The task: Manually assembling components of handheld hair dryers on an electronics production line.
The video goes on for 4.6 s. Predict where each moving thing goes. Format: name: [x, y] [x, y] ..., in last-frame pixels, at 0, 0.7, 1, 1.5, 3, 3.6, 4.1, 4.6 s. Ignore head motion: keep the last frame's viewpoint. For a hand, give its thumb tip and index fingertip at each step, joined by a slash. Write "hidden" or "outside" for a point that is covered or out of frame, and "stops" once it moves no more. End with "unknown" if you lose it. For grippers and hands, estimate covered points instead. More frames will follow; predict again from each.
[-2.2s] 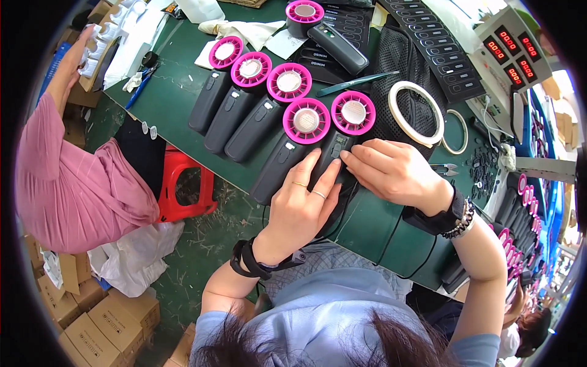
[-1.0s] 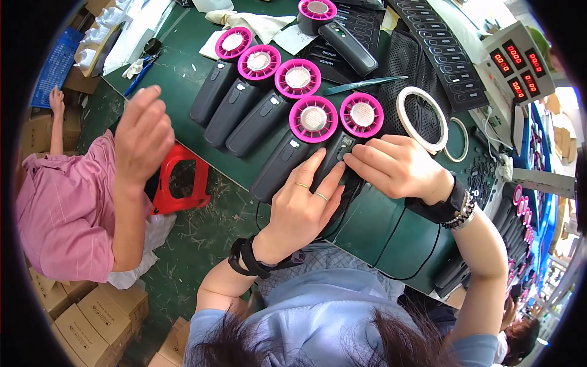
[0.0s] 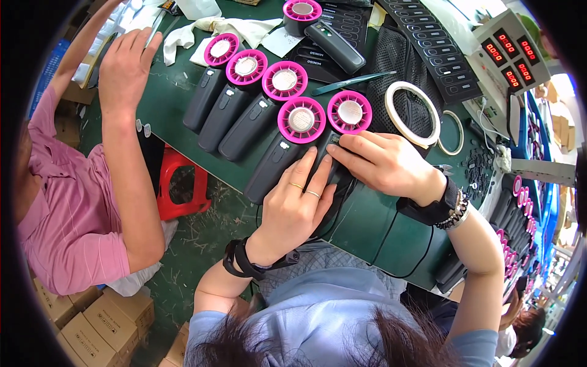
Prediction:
left hand: [328, 186]/[327, 158] [324, 184]/[324, 153] [324, 179]/[328, 151] [321, 175]/[321, 147] unknown
right hand: [356, 169]/[333, 147] [361, 164]/[346, 142] [431, 188]/[427, 174] [364, 190]/[356, 164] [351, 169]/[331, 138] [382, 169]/[369, 140] [463, 230]/[469, 213] [472, 246]/[479, 234]

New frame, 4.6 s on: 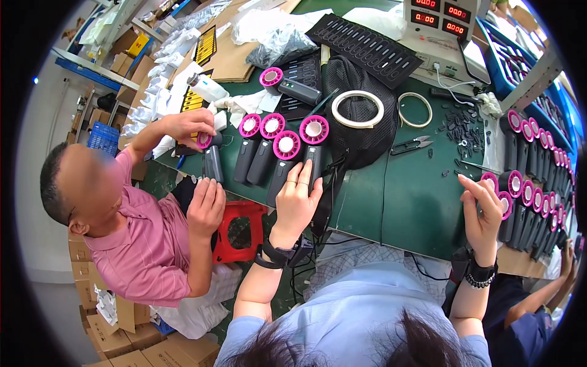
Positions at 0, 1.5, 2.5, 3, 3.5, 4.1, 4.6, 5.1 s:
black handheld dryer with pink round head: [488, 186] [488, 186] [480, 206] [413, 207] [391, 189] [397, 184] stops
black handheld dryer with pink round head: [500, 216] [500, 216] [489, 224] [459, 225] [434, 195] stops
small black switch cap: hidden hidden hidden hidden [459, 162] [455, 163] [461, 198] [453, 200]
left hand: [319, 180]/[309, 160] [320, 178]/[308, 151] [473, 227]/[465, 199] [405, 228]/[394, 199] [394, 209]/[377, 186] [400, 196]/[390, 182] [447, 212]/[447, 198] [446, 203]/[443, 197]
right hand: [468, 193]/[463, 175] [477, 208]/[473, 195] [468, 240]/[504, 224] [443, 254]/[478, 213] [432, 220]/[449, 186] [456, 184]/[453, 173] [460, 202]/[453, 188] [450, 207]/[444, 195]

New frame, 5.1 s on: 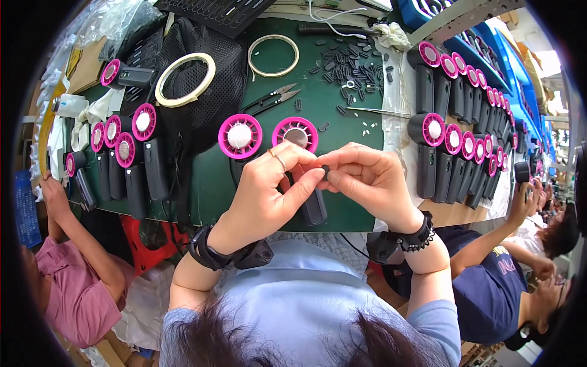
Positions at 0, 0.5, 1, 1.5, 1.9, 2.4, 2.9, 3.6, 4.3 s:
small black switch cap: [326, 172] [306, 172] stops
left hand: [319, 174]/[315, 164] [298, 217]/[306, 201] [295, 214]/[306, 196] [292, 213]/[307, 195] [290, 209]/[300, 189] [278, 200]/[295, 180] [282, 198]/[295, 180] [284, 201]/[295, 181] [281, 196]/[284, 176]
right hand: [329, 176]/[317, 161] [318, 175]/[309, 169] [314, 178]/[304, 170] [314, 180]/[302, 170] [315, 181]/[300, 169] [324, 177]/[319, 162] [315, 177]/[319, 164] [338, 151]/[330, 131] [333, 146]/[325, 128]

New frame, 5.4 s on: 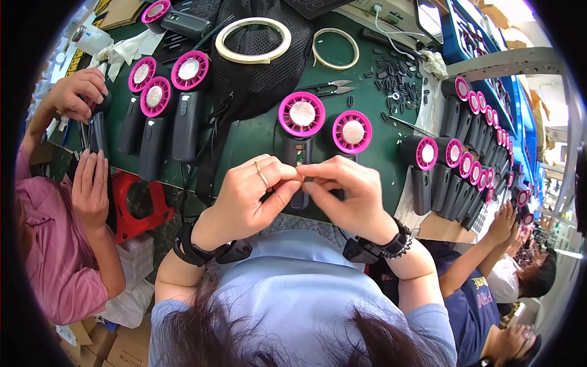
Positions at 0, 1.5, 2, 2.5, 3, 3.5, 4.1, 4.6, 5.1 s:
small black switch cap: [302, 175] [303, 156] [303, 158] [302, 159] [302, 159] [303, 158] [303, 157] [302, 159] [313, 159]
left hand: [295, 189]/[296, 179] [287, 194]/[301, 178] [288, 194]/[301, 178] [284, 187]/[294, 167] [281, 184]/[296, 166] [281, 186]/[296, 168] [281, 186]/[296, 169] [280, 185]/[296, 165] [299, 198]/[304, 168]
right hand: [309, 185]/[302, 168] [315, 169]/[301, 150] [312, 173]/[301, 151] [308, 171]/[302, 149] [306, 171]/[303, 151] [309, 170]/[306, 151] [308, 167]/[307, 151] [314, 179]/[313, 160] [313, 165]/[316, 155]

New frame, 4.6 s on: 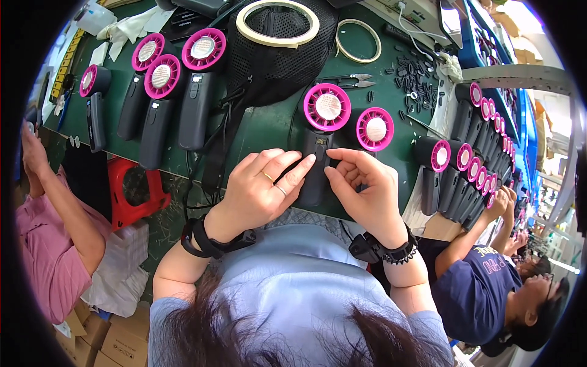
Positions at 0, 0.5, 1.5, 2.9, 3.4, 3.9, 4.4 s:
small black switch cap: [319, 152] [329, 153] [332, 164] [328, 153] stops
left hand: [293, 178]/[313, 159] [312, 193]/[321, 163] [310, 191]/[324, 163] [312, 180]/[321, 163] [308, 179]/[319, 163] [304, 175]/[317, 160] [302, 175]/[317, 159]
right hand: [329, 174]/[330, 154] [329, 159]/[333, 149] [340, 171]/[340, 161] [336, 155]/[334, 150] [337, 154]/[333, 147] [338, 157]/[332, 148] [337, 155]/[337, 149]

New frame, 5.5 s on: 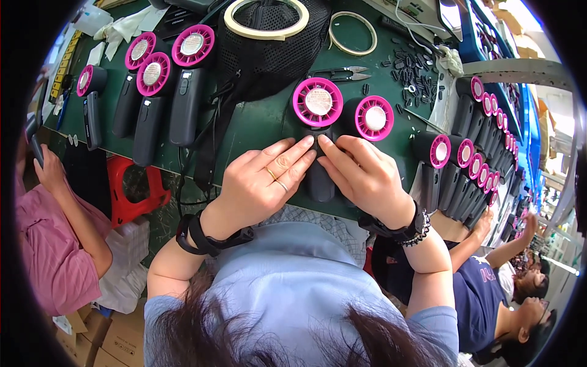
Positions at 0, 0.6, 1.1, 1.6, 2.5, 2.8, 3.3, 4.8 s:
left hand: [293, 169]/[310, 152] [293, 175]/[308, 153] [293, 176]/[303, 155] [290, 175]/[308, 153] [286, 179]/[302, 152] [276, 172]/[287, 146] [274, 171]/[279, 146] unknown
right hand: [327, 162]/[322, 139] [330, 165]/[324, 140] [331, 163]/[323, 140] [335, 169]/[330, 143] [328, 180]/[323, 157] [327, 179]/[321, 156] [322, 179]/[320, 152] [357, 187]/[366, 160]

